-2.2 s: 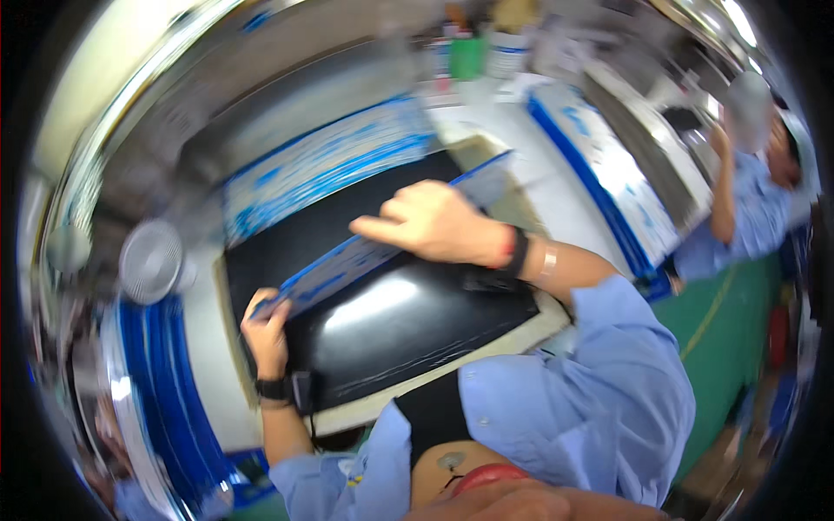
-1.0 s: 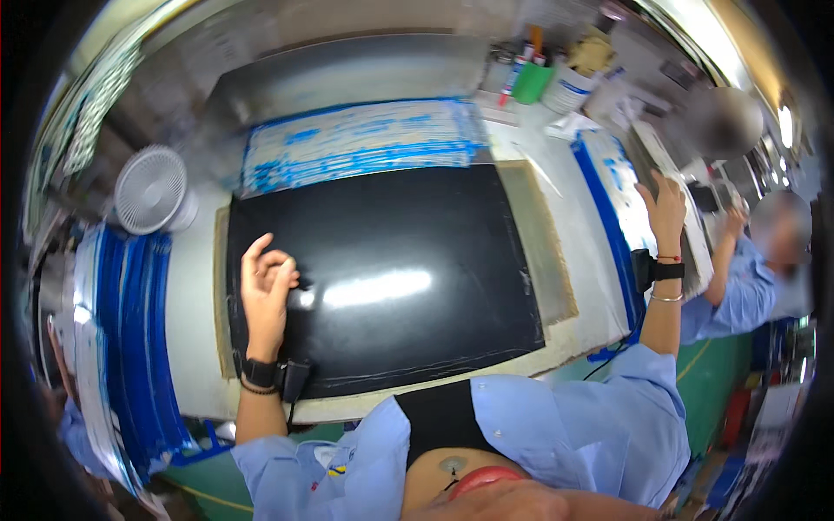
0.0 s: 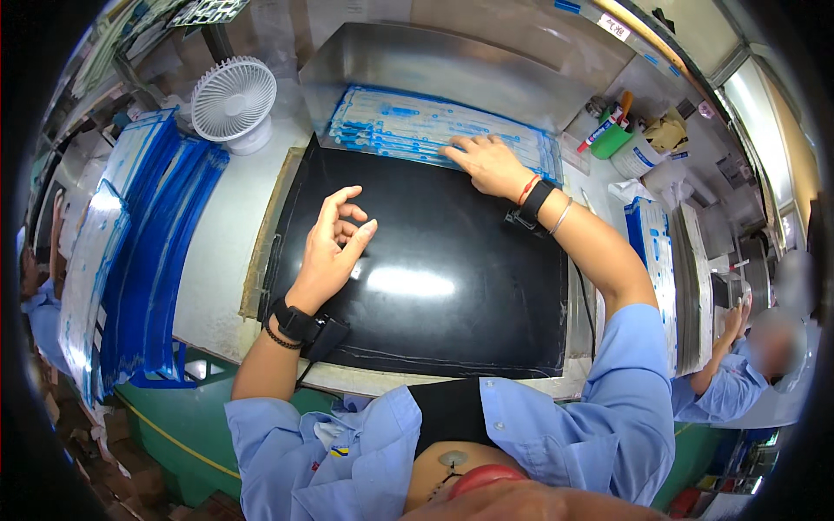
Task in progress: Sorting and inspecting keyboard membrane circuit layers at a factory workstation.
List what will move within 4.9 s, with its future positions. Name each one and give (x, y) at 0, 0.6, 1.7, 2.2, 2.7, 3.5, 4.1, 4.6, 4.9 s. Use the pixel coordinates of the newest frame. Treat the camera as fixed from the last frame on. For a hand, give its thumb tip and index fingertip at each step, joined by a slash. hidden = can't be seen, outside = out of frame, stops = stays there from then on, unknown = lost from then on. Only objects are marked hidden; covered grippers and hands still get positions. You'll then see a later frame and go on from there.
bunch of blue-edged keyboard membranes: (440, 130) (444, 126) (443, 118) (459, 117) (471, 244) (496, 254) (498, 257) (490, 238) (494, 248)
left hand: (370, 229)/(359, 190) (372, 230)/(359, 190) (374, 236)/(360, 196) (361, 231)/(348, 189) (376, 242)/(325, 165) (471, 283)/(492, 196) (364, 252)/(356, 186) (353, 229)/(340, 211) (355, 239)/(340, 208)
right hand: (471, 166)/(443, 151) (492, 157)/(477, 120) (474, 144)/(469, 128) (497, 115)/(471, 87) (532, 252)/(530, 221) (535, 271)/(545, 242) (614, 281)/(624, 261) (586, 251)/(594, 237) (591, 258)/(599, 232)

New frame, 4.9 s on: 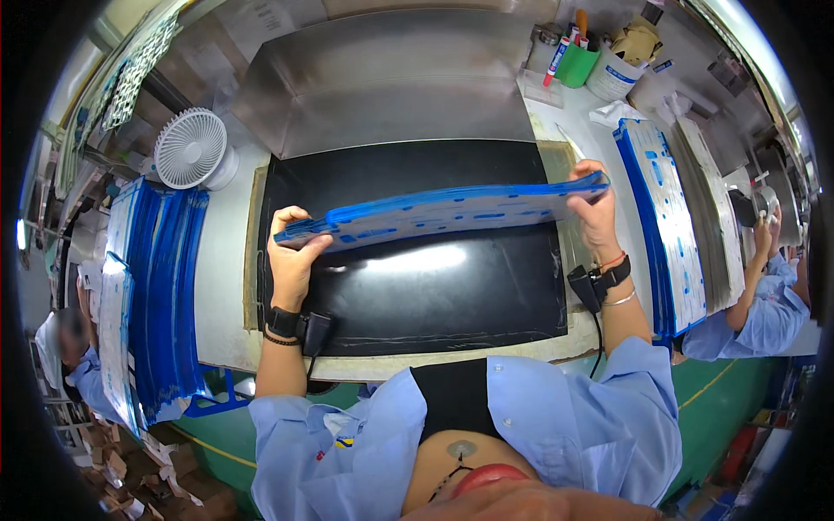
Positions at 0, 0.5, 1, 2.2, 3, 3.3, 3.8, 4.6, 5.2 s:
bunch of blue-edged keyboard membranes: (446, 212) (449, 213) (447, 207) (451, 201) (454, 205) (455, 200) (453, 195) (422, 203) (422, 195)
left hand: (321, 237)/(300, 213) (330, 235)/(305, 209) (329, 231)/(310, 227) (315, 227)/(305, 224) (273, 228)/(293, 221) (268, 229)/(286, 217) (304, 223)/(289, 186) (284, 202)/(316, 203) (286, 203)/(309, 192)
right hand: (573, 197)/(579, 165) (576, 199)/(572, 165) (490, 200)/(494, 176) (471, 342)/(464, 329) (554, 184)/(559, 165) (557, 199)/(559, 186) (597, 170)/(601, 135) (554, 166)/(569, 109) (450, 195)/(473, 166)

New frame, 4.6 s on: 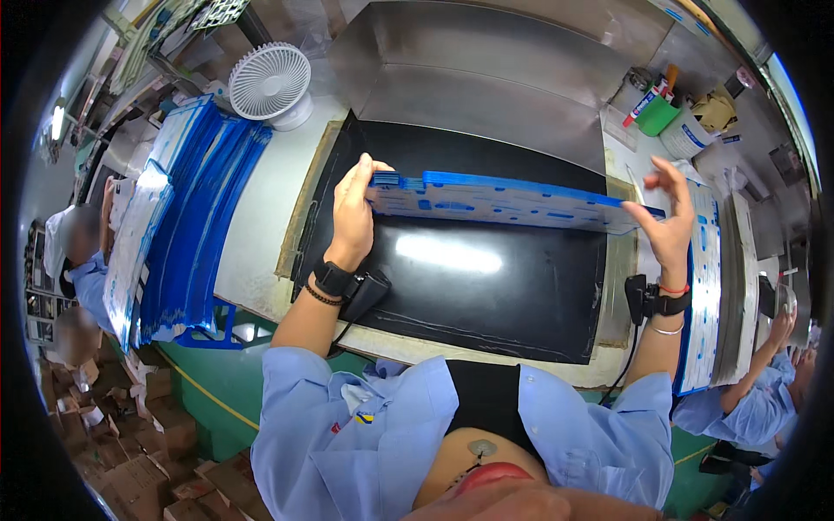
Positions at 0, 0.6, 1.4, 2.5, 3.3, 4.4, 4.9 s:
thin bunch of blue-edged keyboard membranes: (704, 274) (704, 274) (700, 272) (729, 267) (492, 204) (749, 254) (694, 186)
bunch of blue-edged keyboard membranes: (502, 202) (502, 194) (519, 193) (516, 190) (500, 181) (705, 187) (662, 130)
left hand: (362, 159)/(393, 170) (366, 161)/(390, 157) (380, 181)/(379, 175) (388, 184)/(387, 175) (386, 211)/(385, 152) (521, 238)/(497, 146) (629, 185)/(599, 142)
right hand: (627, 206)/(653, 158) (526, 203)/(554, 182) (707, 272)/(712, 290) (747, 309)/(765, 313) (519, 210)/(531, 164) (729, 243)/(728, 195) (633, 324)/(662, 302)

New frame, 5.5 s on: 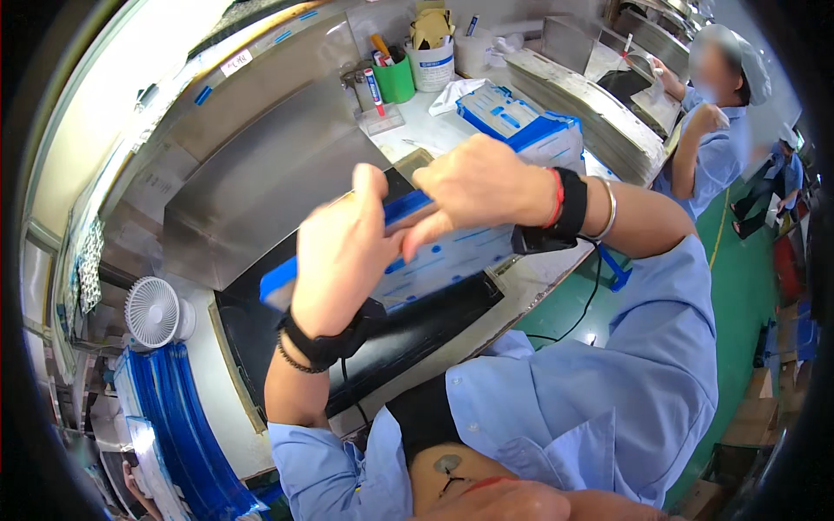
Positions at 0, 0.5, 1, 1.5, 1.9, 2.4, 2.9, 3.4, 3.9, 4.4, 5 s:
thin bunch of blue-edged keyboard membranes: (437, 241) (530, 102) (532, 134) (521, 148) stops
bunch of blue-edged keyboard membranes: (424, 221) (526, 113) (528, 141) (516, 155) stops
white wiping cloth: (453, 95) (453, 95) (453, 95) (453, 95) (453, 95) (453, 95) (453, 95) (453, 95) (468, 88) (361, 150) (295, 171)
left hand: (401, 228)/(375, 193) (256, 311)/(221, 285) (272, 317)/(258, 296) (281, 316)/(263, 292) (386, 383)/(391, 361) (463, 455)/(441, 448) (476, 454)/(441, 434) (487, 448)/(447, 426) (446, 443)/(442, 426) (413, 483)/(419, 462) outside
right hand: (419, 259)/(453, 191) (557, 81)/(559, 97) (550, 118)/(580, 145) (581, 149)/(598, 163) (530, 155)/(524, 127) (395, 295)/(384, 282) (397, 299)/(380, 286) (394, 198)/(391, 181) (449, 95)/(452, 93) (363, 155)/(354, 147) (305, 159)/(298, 151)

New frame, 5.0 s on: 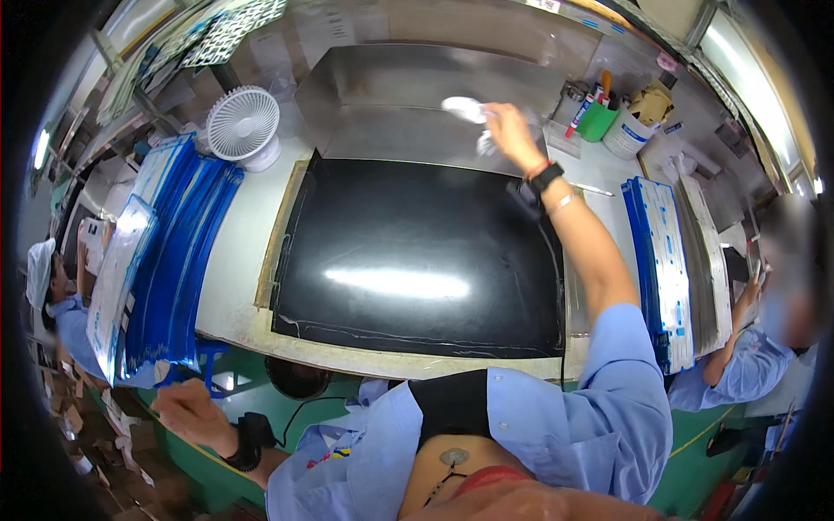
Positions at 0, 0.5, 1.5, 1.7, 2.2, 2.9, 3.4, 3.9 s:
white wiping cloth: (477, 120) (433, 346) (555, 170) (591, 171) stops
yellowish bunch of keyboard membranes: (117, 280) (117, 280) (117, 280) (115, 284) (89, 246) (245, 254) stops
bunch of blue-edged keyboard membranes with black tabs: hidden hidden hidden hidden (133, 231) (133, 231) (130, 250) (134, 274)
left hand: (163, 399)/(187, 390) (196, 371)/(183, 356) (146, 253)/(113, 235) (141, 244)/(130, 246) (95, 237)/(89, 225) (223, 258)/(186, 235) (120, 342)/(102, 351) (121, 339)/(105, 326)
right hand: (487, 116)/(486, 106) (465, 323)/(456, 323) (578, 190)/(579, 167) (568, 199)/(570, 177) (554, 200)/(553, 183) (550, 205)/(547, 195) (553, 207)/(550, 195) (504, 233)/(495, 210)

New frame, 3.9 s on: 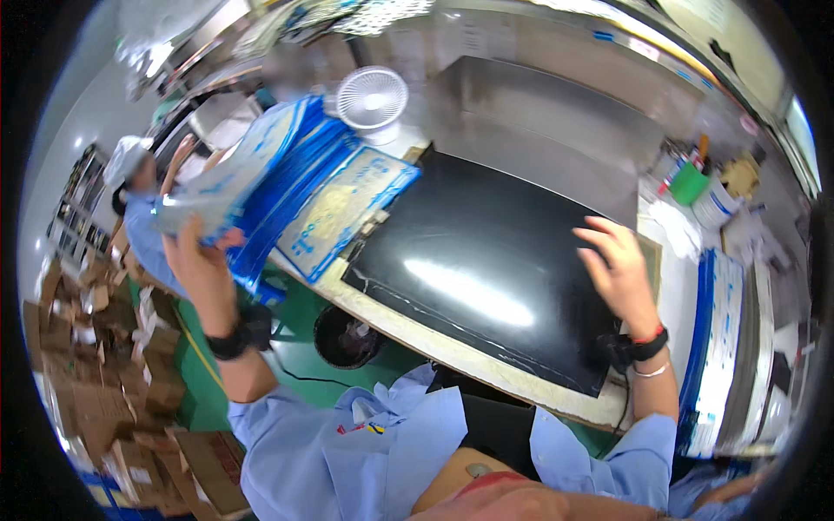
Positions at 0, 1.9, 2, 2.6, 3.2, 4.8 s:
bunch of blue-edged keyboard membranes with black tabs: (241, 176) (538, 238) (538, 239) (538, 227) (526, 248) (508, 303)
left hand: (201, 226)/(190, 209) (430, 207)/(429, 194) (432, 205)/(430, 190) (408, 154)/(417, 151) (425, 174)/(397, 198) (554, 282)/(569, 281)
right hand: (585, 259)/(583, 235) (622, 269)/(631, 253) (624, 266)/(633, 250) (645, 249)/(651, 241) (613, 255)/(607, 254) (609, 286)/(611, 284)

